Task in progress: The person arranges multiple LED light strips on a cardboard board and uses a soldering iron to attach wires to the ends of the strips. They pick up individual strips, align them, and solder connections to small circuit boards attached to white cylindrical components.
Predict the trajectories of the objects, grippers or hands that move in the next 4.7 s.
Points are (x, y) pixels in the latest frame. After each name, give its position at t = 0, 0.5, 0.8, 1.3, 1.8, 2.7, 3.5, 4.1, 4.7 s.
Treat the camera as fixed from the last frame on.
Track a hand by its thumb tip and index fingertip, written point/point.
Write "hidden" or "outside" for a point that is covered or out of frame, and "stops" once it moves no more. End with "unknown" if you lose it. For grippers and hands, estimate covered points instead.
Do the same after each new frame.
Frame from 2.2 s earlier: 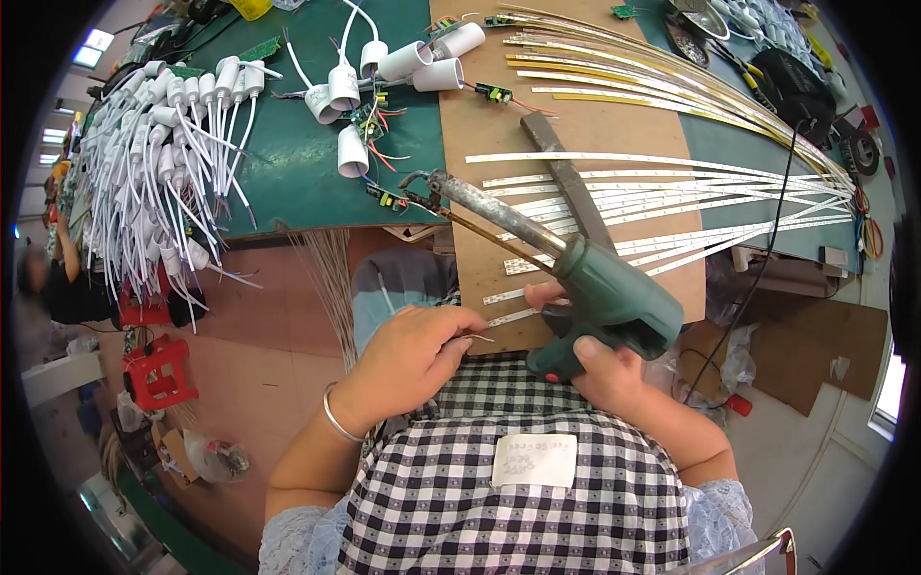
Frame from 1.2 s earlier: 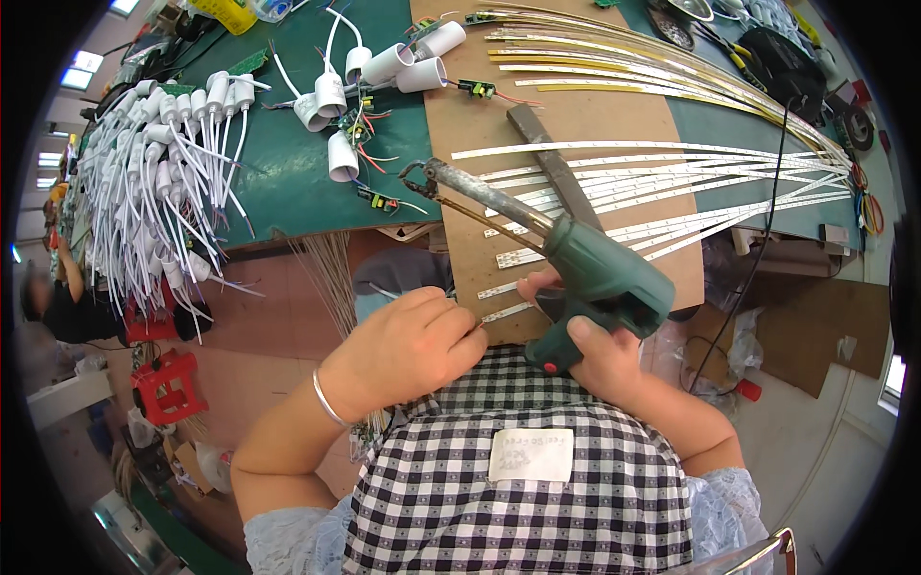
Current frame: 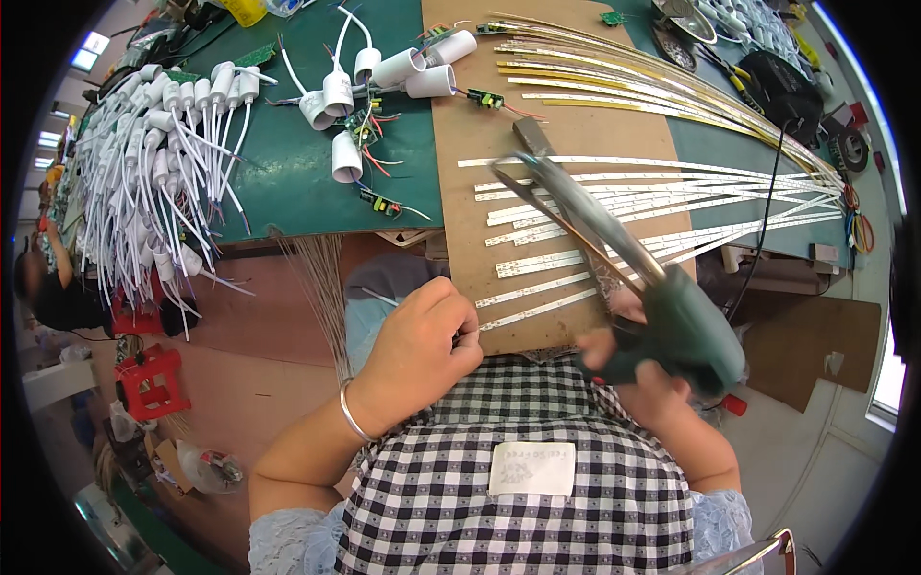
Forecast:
green soldering gun: (669, 309) (629, 394) (623, 391) (656, 372) (662, 354) (665, 349) (667, 345) (660, 373) (626, 380)
white cylindrical socket with cable and circuit board: (347, 158) (347, 158) (347, 158) (347, 158) (347, 158) (347, 158) (274, 102) (444, 328) (444, 318)
left hand: (466, 336)/(466, 330) (466, 335)/(465, 330) (469, 338)/(464, 331) (469, 336)/(467, 330) (468, 334)/(465, 331) (404, 215)/(399, 205) outside (464, 323)/(459, 319) (458, 322)/(454, 317)
right hand: (624, 372)/(604, 313) (613, 427)/(621, 383) (604, 432)/(616, 376) (629, 400)/(623, 373) (637, 384)/(620, 345) (635, 385)/(624, 336) (640, 384)/(624, 337) (635, 393)/(625, 377) (608, 402)/(610, 384)

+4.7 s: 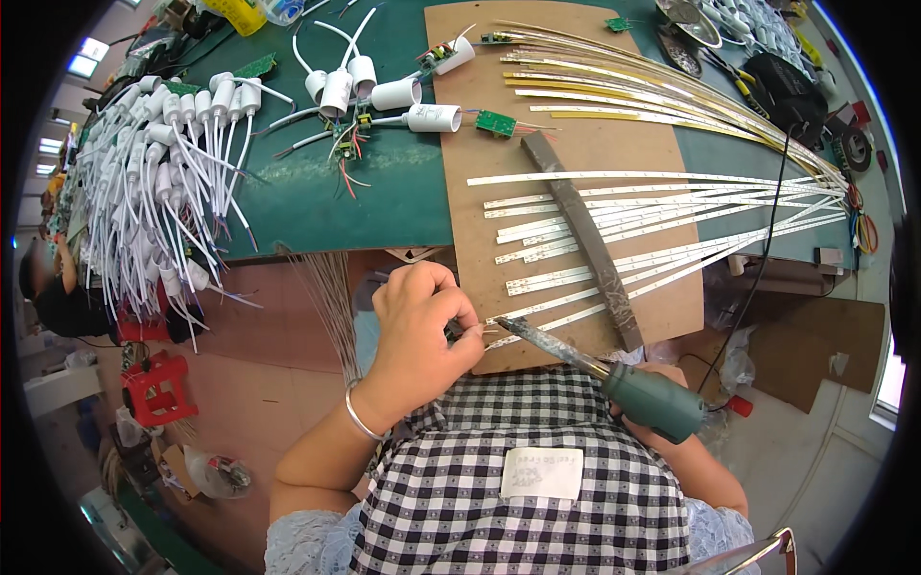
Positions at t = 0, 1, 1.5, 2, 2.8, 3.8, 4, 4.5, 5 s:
green soldering gun: (633, 390) (636, 385) (629, 384) (623, 386) (644, 377) (642, 375) (648, 374) (605, 276) (604, 277)
right hand: (615, 412)/(617, 393) (621, 408)/(617, 388) (613, 406)/(615, 387) (609, 414)/(608, 394) (619, 400)/(615, 386) (622, 391)/(619, 385) (628, 388)/(617, 373) (586, 339)/(562, 277) (583, 339)/(562, 275)

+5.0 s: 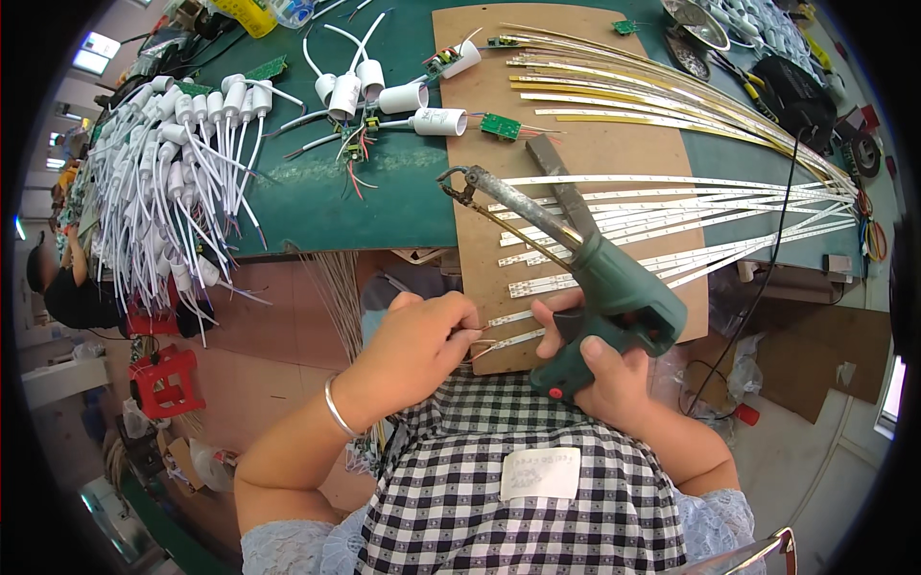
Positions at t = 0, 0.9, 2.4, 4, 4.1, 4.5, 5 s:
green soldering gun: (607, 280) (656, 383) (864, 137) (622, 275) (622, 275) (623, 279) (650, 394)
right hand: (584, 343)/(566, 278) (623, 401)/(623, 371) (845, 119)/(835, 100) (604, 332)/(587, 270) (604, 332)/(587, 270) (603, 338)/(590, 272) (632, 416)/(625, 393)

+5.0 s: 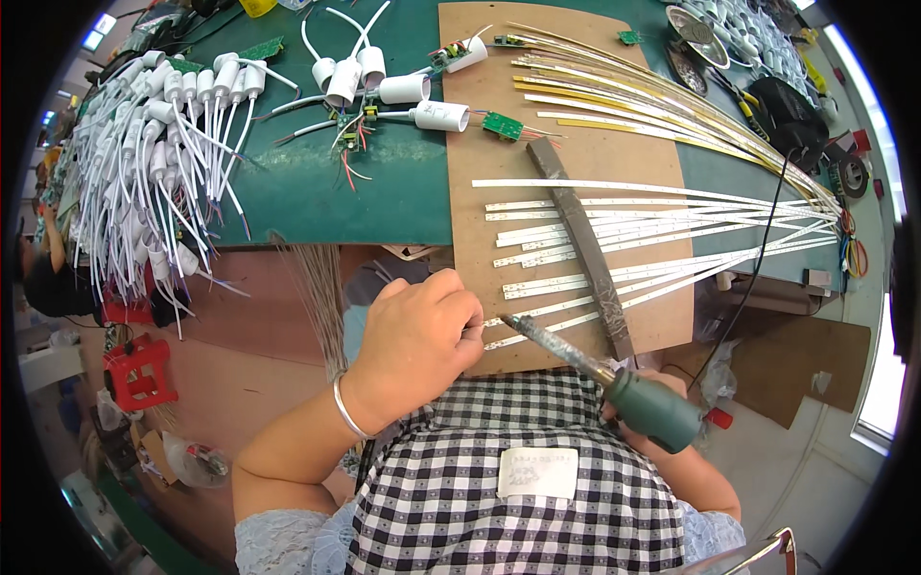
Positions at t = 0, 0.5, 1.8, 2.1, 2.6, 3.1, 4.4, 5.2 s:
green soldering gun: (635, 397) (617, 397) (667, 379) (680, 374) (686, 369) (683, 367) (612, 399) (612, 400)
white cylindrical socket with cable and circuit board: (442, 116) (442, 116) (442, 116) (442, 116) (458, 122) (459, 62) (379, 265) (380, 265)
left hand: (465, 330)/(466, 328) (464, 331)/(466, 327) (470, 332)/(467, 328) (489, 229)/(489, 216) (507, 146)/(522, 138) (495, 58)/(494, 62) (468, 319)/(484, 296) (474, 315)/(483, 299)
right hand: (617, 417)/(610, 395) (592, 433)/(602, 391) (652, 393)/(628, 390) (667, 376)/(639, 381) (668, 382)/(643, 371) (661, 391)/(634, 374) (586, 437)/(600, 385) (590, 426)/(594, 386)

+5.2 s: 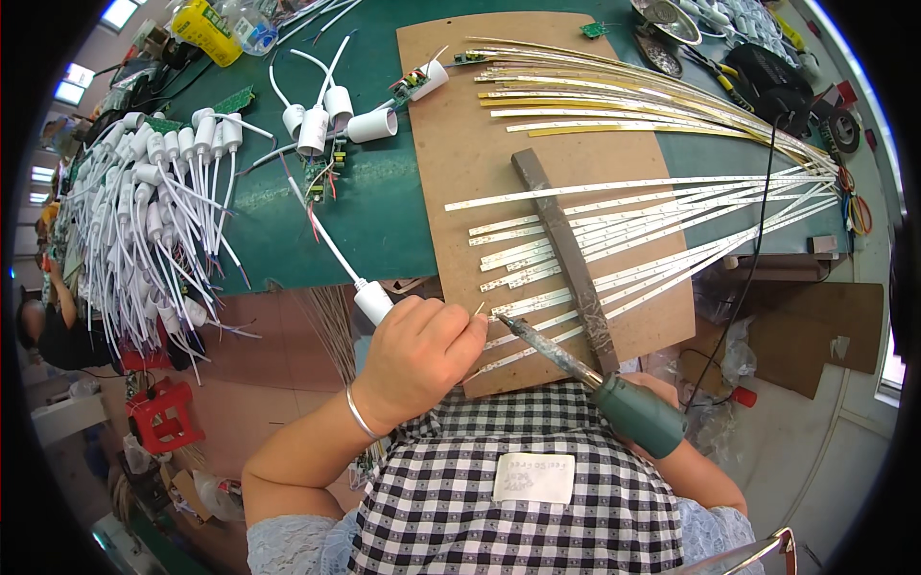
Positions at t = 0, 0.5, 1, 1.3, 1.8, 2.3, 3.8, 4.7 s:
green soldering gun: (622, 402) (616, 400) (631, 400) (664, 373) (654, 384) (645, 390) (634, 395) (642, 387)
right hand: (601, 431)/(603, 391) (598, 437)/(598, 394) (617, 406)/(608, 401) (636, 419)/(616, 356) (627, 419)/(622, 383) (627, 414)/(619, 388) (615, 404)/(609, 395) (623, 409)/(618, 392)

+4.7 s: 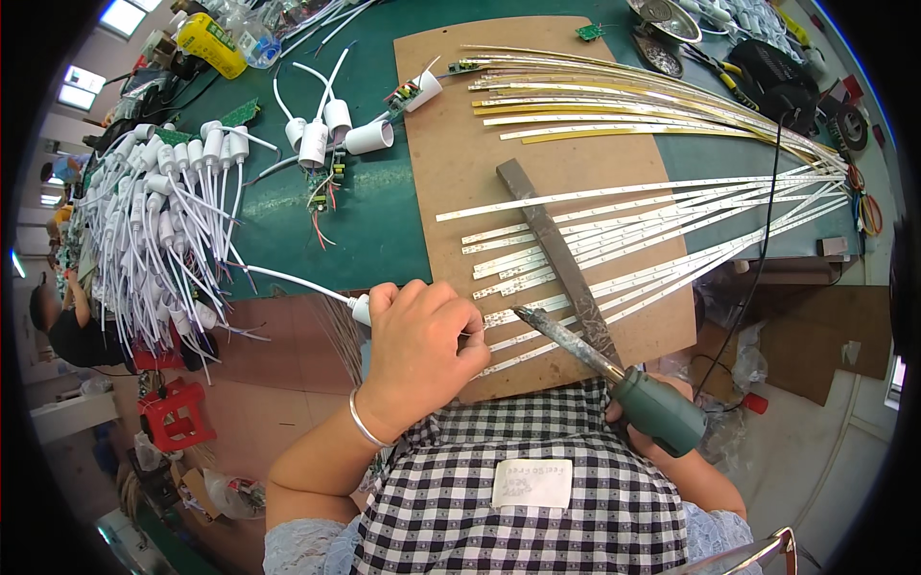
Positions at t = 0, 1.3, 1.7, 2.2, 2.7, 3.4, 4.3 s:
green soldering gun: (640, 397) (677, 373) (683, 371) (689, 371) (690, 368) (691, 360) (677, 383)
white cylindrical socket with cable and circuit board: (366, 309) (428, 331) stops
white cylindrical socket with cable and circuit board: (368, 137) (368, 137) (389, 108) (382, 150) (408, 139) (416, 136) (395, 225)
left hand: (473, 336)/(467, 338) (427, 195)/(399, 187) (431, 86)/(393, 68) (410, 208)/(405, 180) (447, 146)/(429, 133) (456, 132)/(434, 129) (444, 303)/(460, 292)
right hand: (620, 419)/(616, 401) (648, 405)/(635, 374) (655, 408)/(645, 360) (668, 405)/(649, 361) (671, 403)/(654, 359) (675, 391)/(660, 351) (653, 411)/(633, 383)

